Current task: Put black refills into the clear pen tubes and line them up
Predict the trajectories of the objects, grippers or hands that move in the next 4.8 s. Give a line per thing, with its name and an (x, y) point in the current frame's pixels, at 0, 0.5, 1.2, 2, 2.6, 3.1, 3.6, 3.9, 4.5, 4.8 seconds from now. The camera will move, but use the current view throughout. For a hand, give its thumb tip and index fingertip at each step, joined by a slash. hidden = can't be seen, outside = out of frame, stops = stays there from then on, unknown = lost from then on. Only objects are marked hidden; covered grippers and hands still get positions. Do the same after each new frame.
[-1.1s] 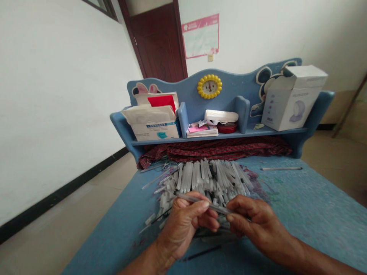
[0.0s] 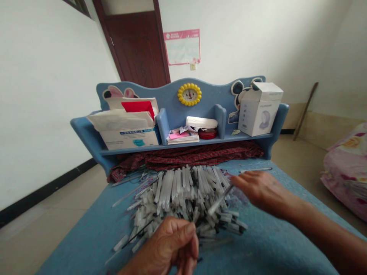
clear pen with black refill: (221, 199) (260, 176) (258, 179) stops
clear pen tube: (217, 244) (217, 244) (213, 248) (204, 247) (171, 219) (162, 215) (164, 200) (162, 200) (159, 199) (162, 204)
black pen refill: hidden hidden hidden hidden (194, 249) (187, 242) (198, 182) (196, 180) (195, 178) (192, 184)
left hand: (198, 228)/(197, 262) (204, 228)/(199, 248) (197, 221)/(194, 238) (207, 248)/(207, 239) (185, 215)/(190, 213) (179, 208)/(184, 208) (168, 203)/(173, 196) (166, 202)/(171, 196) (164, 201)/(169, 194) (168, 204)/(173, 199)
right hand: (242, 187)/(240, 192) (280, 175)/(276, 177) (237, 235)/(240, 243) (227, 243)/(230, 246) (210, 274)/outside (203, 260)/(206, 271) (218, 179)/(219, 188) (217, 175)/(216, 185) (214, 174)/(214, 183) (210, 177)/(211, 185)

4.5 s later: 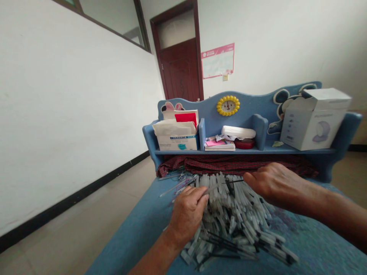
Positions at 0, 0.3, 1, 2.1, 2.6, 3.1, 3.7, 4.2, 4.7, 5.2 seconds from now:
clear pen tube: (205, 192) (208, 197) (210, 199) (208, 198) (209, 201) (225, 213) (227, 214) (225, 211) (222, 209) (220, 208)
black pen refill: (234, 181) (232, 186) (216, 196) (207, 198) (208, 201) (224, 213) (226, 215) (224, 212) (221, 209) (220, 208)
small black pen tip: hidden hidden hidden hidden (279, 239) (254, 209) (245, 209) (241, 205) (236, 201) (234, 200)
left hand: (207, 196)/(211, 191) (210, 199)/(214, 196) (216, 200)/(219, 201) (218, 197)/(217, 197) (221, 202)/(219, 200) (230, 220)/(231, 221) (228, 220)/(232, 228) (226, 218)/(229, 223) (224, 215)/(228, 221) (221, 215)/(224, 221)
right hand: (256, 181)/(256, 190) (252, 183)/(253, 191) (233, 205)/(234, 210) (301, 250)/(298, 260) (289, 245)/(289, 254) (256, 216)/(258, 212) (246, 216)/(247, 213) (245, 210)/(245, 211) (243, 202)/(246, 210) (240, 203)/(237, 207)

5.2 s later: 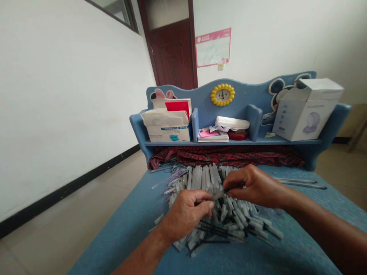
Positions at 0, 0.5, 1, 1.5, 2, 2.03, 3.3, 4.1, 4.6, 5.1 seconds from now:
clear pen tube: (211, 199) (208, 195) (207, 193) (207, 193) (208, 194) (208, 194) (208, 193) (190, 175) (191, 179) (194, 180)
black pen refill: (211, 199) (208, 195) (207, 193) (207, 193) (208, 194) (208, 194) (208, 193) (190, 175) (191, 179) (194, 180)
small black pen tip: (225, 191) (222, 187) (221, 185) (221, 184) (222, 186) (222, 186) (221, 188) hidden hidden hidden
left hand: (212, 205)/(215, 211) (210, 200)/(213, 203) (208, 197)/(212, 196) (209, 196)/(212, 195) (210, 197)/(213, 197) (210, 197)/(212, 196) (209, 196)/(211, 197) (198, 181)/(197, 180) (201, 181)/(198, 179) (203, 184)/(201, 180)
right hand: (231, 194)/(229, 197) (225, 190)/(225, 193) (221, 185)/(226, 192) (220, 186)/(224, 191) (220, 183)/(231, 194) (220, 185)/(228, 193) (221, 186)/(231, 197) (235, 183)/(241, 191) (242, 212)/(245, 217) (264, 219)/(262, 222)

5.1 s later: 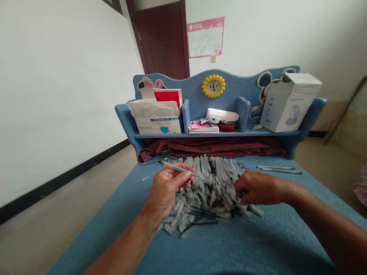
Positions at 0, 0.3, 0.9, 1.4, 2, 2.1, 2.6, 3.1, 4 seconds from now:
clear pen tube: (182, 170) (182, 169) (186, 175) (181, 175) (186, 176) (185, 176) (181, 175) (186, 177) (209, 204)
black pen refill: (182, 170) (182, 170) (187, 174) (185, 174) (188, 177) (187, 177) (184, 176) (187, 178) (202, 208)
clear pen cap: hidden hidden (247, 197) (213, 184) (209, 184) (208, 183) (204, 181) (203, 182) hidden
left hand: (191, 172)/(190, 169) (191, 171)/(190, 169) (193, 175)/(191, 172) (191, 175)/(189, 172) (194, 177)/(192, 175) (194, 178)/(191, 176) (192, 178)/(191, 177) (195, 179)/(193, 179) (210, 199)/(205, 209)
right hand: (247, 202)/(245, 204) (263, 211)/(260, 210) (253, 202)/(258, 208) (217, 189)/(221, 192) (214, 190)/(217, 193) (212, 189)/(214, 192) (205, 185)/(210, 188) (207, 187)/(210, 190) (202, 198)/(202, 196)

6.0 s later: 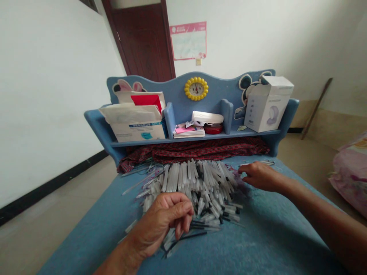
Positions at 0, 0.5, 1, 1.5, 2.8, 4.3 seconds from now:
clear pen tube: hidden hidden (215, 175) (203, 174) (195, 201) (195, 204)
left hand: (196, 203)/(193, 217) (189, 196)/(186, 208) (190, 198)/(188, 211) (185, 199)/(186, 186) (195, 206)/(201, 198) (194, 208)/(202, 204)
right hand: (246, 177)/(239, 174) (223, 180)/(227, 183) (218, 172)/(224, 179) (222, 176)/(230, 183) (239, 169)/(241, 171) (235, 182)/(230, 182)

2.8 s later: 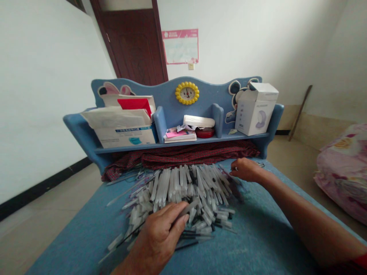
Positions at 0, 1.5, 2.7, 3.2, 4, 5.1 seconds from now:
clear pen tube: (186, 211) (185, 214) (184, 215) (185, 217) (177, 206) (188, 221)
small black pen tip: hidden (225, 182) (202, 201) (201, 203) (200, 199) hidden
left hand: (185, 216)/(191, 207) (185, 218)/(193, 213) (187, 223)/(190, 229) (188, 223)/(193, 231) (182, 207)/(189, 214) (192, 229)/(194, 229)
right hand: (231, 173)/(233, 175) (228, 187)/(223, 187) (201, 210)/(202, 199) (200, 210)/(200, 206) (203, 202)/(199, 202) (238, 228)/(236, 236)

